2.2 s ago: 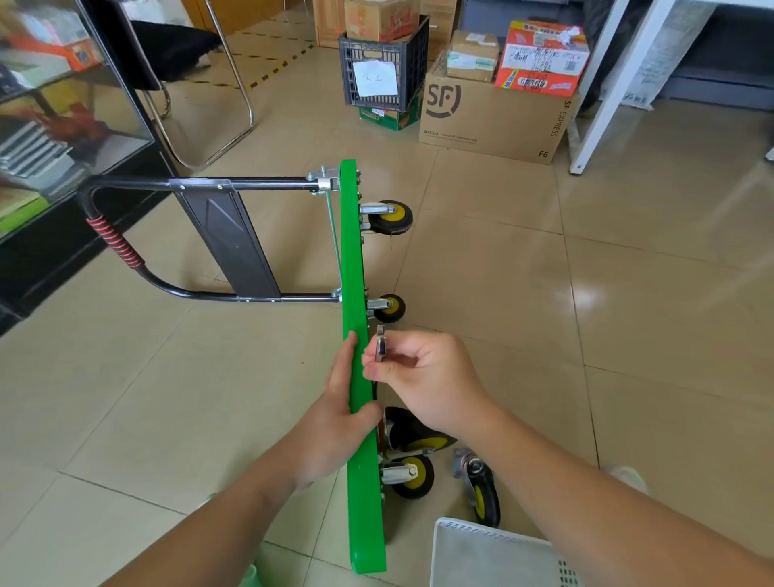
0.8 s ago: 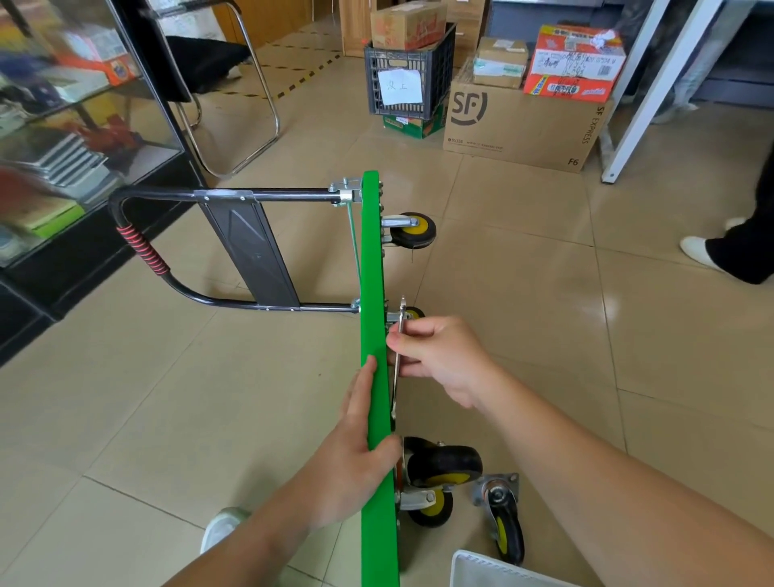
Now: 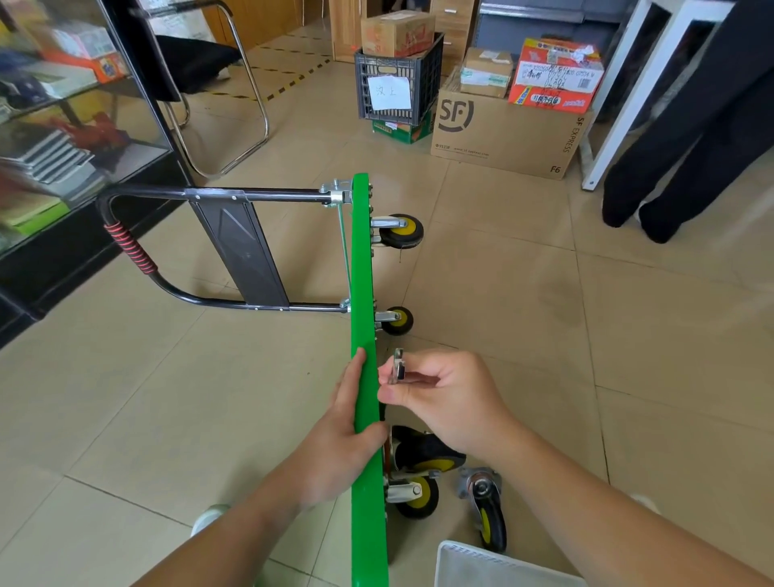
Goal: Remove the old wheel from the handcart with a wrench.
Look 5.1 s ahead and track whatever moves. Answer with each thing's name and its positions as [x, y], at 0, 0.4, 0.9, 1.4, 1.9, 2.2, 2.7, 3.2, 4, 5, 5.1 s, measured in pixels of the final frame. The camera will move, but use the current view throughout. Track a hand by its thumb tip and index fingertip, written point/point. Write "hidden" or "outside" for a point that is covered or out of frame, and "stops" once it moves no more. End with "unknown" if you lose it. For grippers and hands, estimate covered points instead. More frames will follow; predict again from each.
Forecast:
silver wrench: [397, 373] [397, 338] [387, 345] [386, 350] [400, 367] [402, 341] [385, 352] [387, 351] [400, 338] [383, 350] [384, 353]
right hand: [382, 395]/[380, 374] [391, 324]/[389, 315] [377, 323]/[376, 323] [375, 333]/[373, 324] [392, 376]/[390, 361] [399, 324]/[395, 315] [374, 330]/[374, 330] [375, 339]/[374, 329] [396, 320]/[394, 312] [371, 336]/[370, 326] [372, 339]/[371, 331]

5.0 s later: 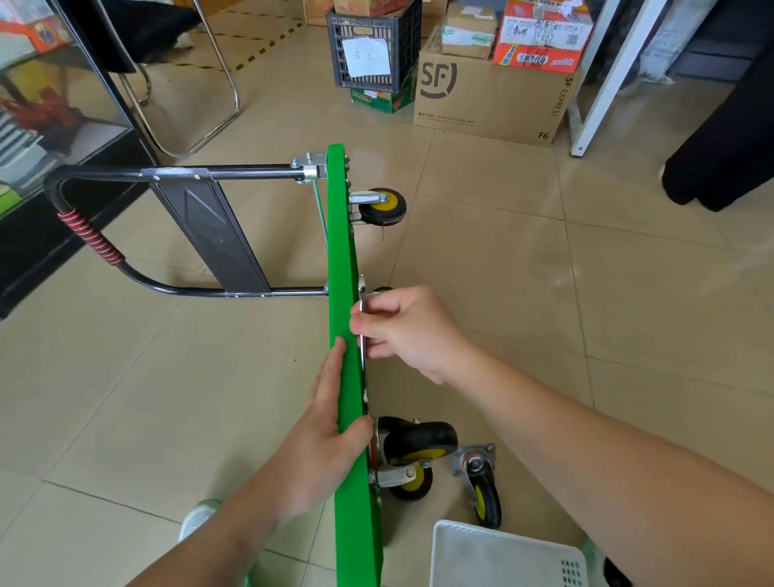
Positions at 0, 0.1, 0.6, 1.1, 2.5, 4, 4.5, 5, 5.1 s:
silver wrench: [363, 339] [363, 343] [390, 375] [371, 334] [377, 326] [388, 357] [391, 335] [371, 323] [373, 324]
left hand: [373, 416]/[343, 329] [371, 417]/[342, 330] [371, 413]/[339, 334] [370, 413]/[343, 332] [376, 430]/[345, 333] [379, 432]/[345, 331] [375, 428]/[345, 331] stops
right hand: [349, 324]/[348, 313] [349, 328]/[347, 320] [383, 388]/[375, 371] [361, 319]/[359, 310] [370, 305]/[367, 292] [387, 353]/[381, 336] [390, 322]/[384, 308] [365, 305]/[361, 299] [365, 304]/[361, 300]

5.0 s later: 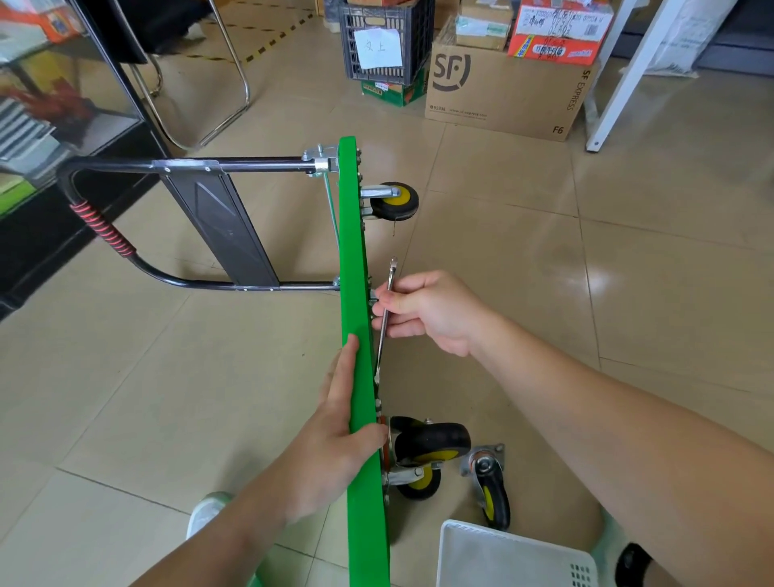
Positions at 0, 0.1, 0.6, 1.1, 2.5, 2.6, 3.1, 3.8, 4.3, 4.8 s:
silver wrench: [385, 321] [386, 322] [382, 337] [406, 415] [382, 325] [383, 325] [381, 330] [383, 330] [382, 332] [397, 377]
right hand: [378, 302]/[374, 296] [379, 301]/[375, 297] [372, 316]/[368, 312] [396, 421]/[383, 400] [372, 305]/[368, 302] [374, 308]/[370, 302] [371, 306]/[372, 304] [377, 310]/[385, 301] [376, 312]/[370, 307] [398, 384]/[388, 369]

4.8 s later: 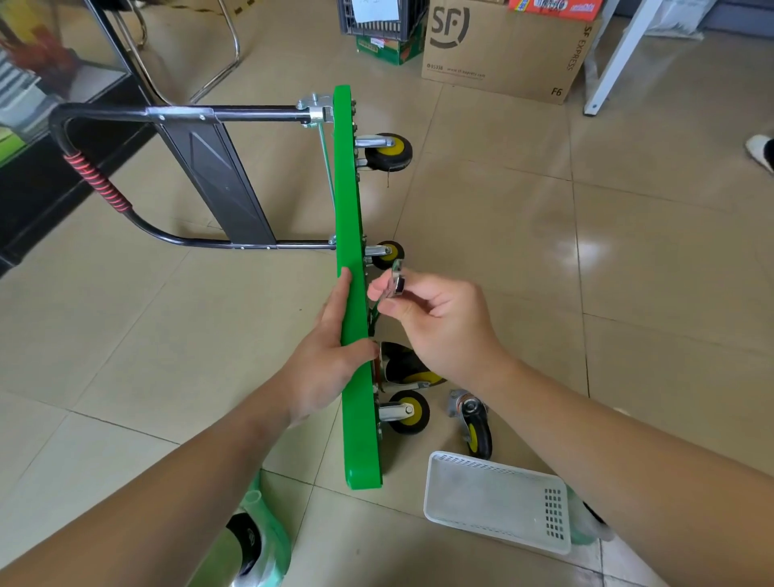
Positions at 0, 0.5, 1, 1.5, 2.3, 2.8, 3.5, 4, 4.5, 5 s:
silver wrench: [387, 294] [402, 274] [375, 290] [376, 295] [370, 298] [375, 290] stops
left hand: [382, 350]/[355, 262] [383, 349]/[355, 265] [364, 329]/[359, 263] [363, 326]/[360, 259] [374, 314]/[354, 257] [370, 315]/[352, 260] [370, 317]/[351, 262] [365, 321]/[351, 263] [372, 317]/[353, 259] [371, 319]/[352, 262]
right hand: [388, 300]/[379, 287] [404, 257]/[397, 251] [374, 269]/[368, 269] [373, 281]/[369, 286] [361, 272]/[359, 281] [370, 278]/[357, 280] [370, 275]/[356, 269] [369, 277]/[354, 269] [366, 266]/[369, 281] [372, 260]/[370, 271]

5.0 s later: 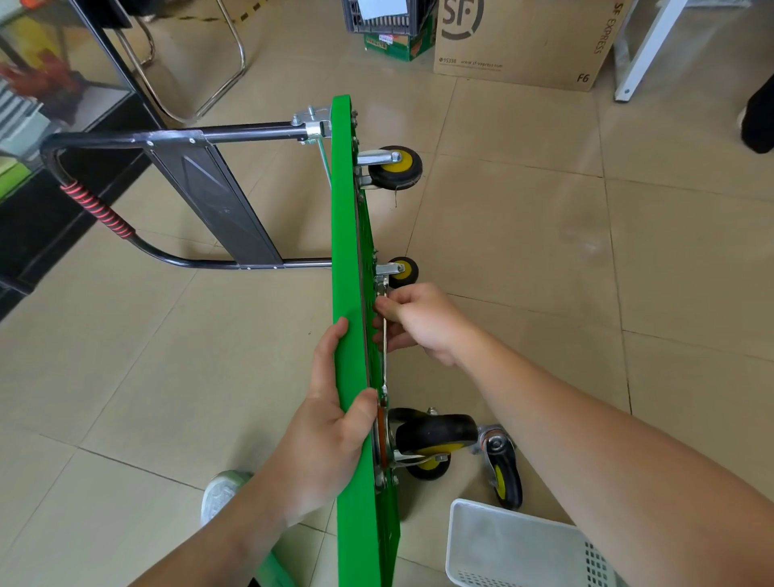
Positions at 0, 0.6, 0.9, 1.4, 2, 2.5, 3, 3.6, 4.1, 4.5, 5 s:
silver wrench: [385, 335] [379, 334] [375, 335] [380, 333] [385, 347] [391, 327] [383, 331] [382, 338] [378, 335] [390, 358] [390, 335]
left hand: [372, 393]/[348, 318] [372, 389]/[346, 316] [368, 386]/[346, 316] [368, 383]/[346, 315] [366, 383]/[346, 316] [376, 390]/[350, 312] [377, 419]/[354, 325] [375, 413]/[348, 320] [375, 396]/[342, 313] [369, 400]/[344, 315] [369, 397]/[343, 314]
right hand: [377, 300]/[375, 313] [370, 303]/[364, 310] [365, 309]/[360, 311] [370, 314]/[355, 314] [372, 357]/[361, 347] [386, 307]/[376, 301] [375, 301]/[374, 303] [373, 316]/[372, 321] [368, 323]/[357, 314] [380, 365]/[372, 349] [382, 306]/[378, 305]

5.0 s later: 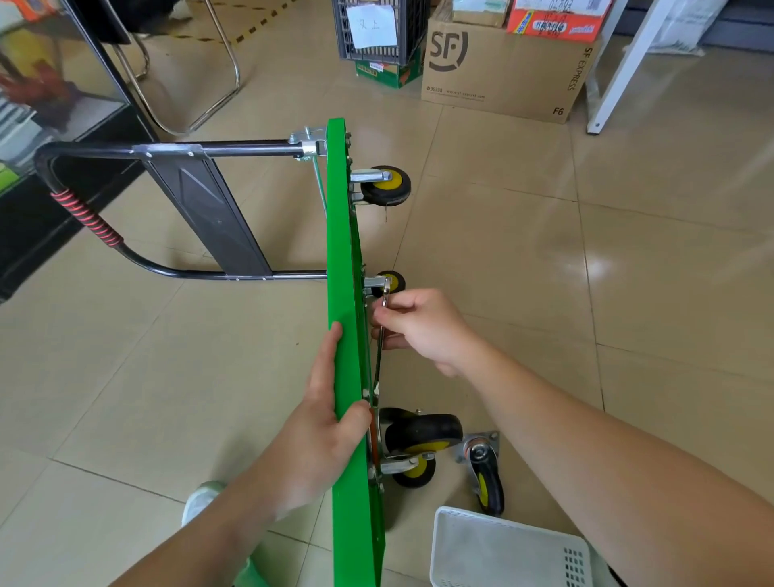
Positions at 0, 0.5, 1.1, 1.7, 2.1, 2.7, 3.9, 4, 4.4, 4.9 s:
silver wrench: [381, 339] [372, 342] [369, 342] [381, 360] [385, 334] [369, 340] [392, 337] [391, 331] [375, 335] [368, 340]
right hand: [374, 311]/[370, 311] [364, 320]/[365, 320] [361, 321]/[354, 320] [372, 368]/[364, 353] [381, 310]/[374, 304] [360, 323]/[361, 324] [389, 321]/[384, 308] [388, 309]/[382, 300] [366, 307]/[365, 309] [360, 319]/[351, 318]

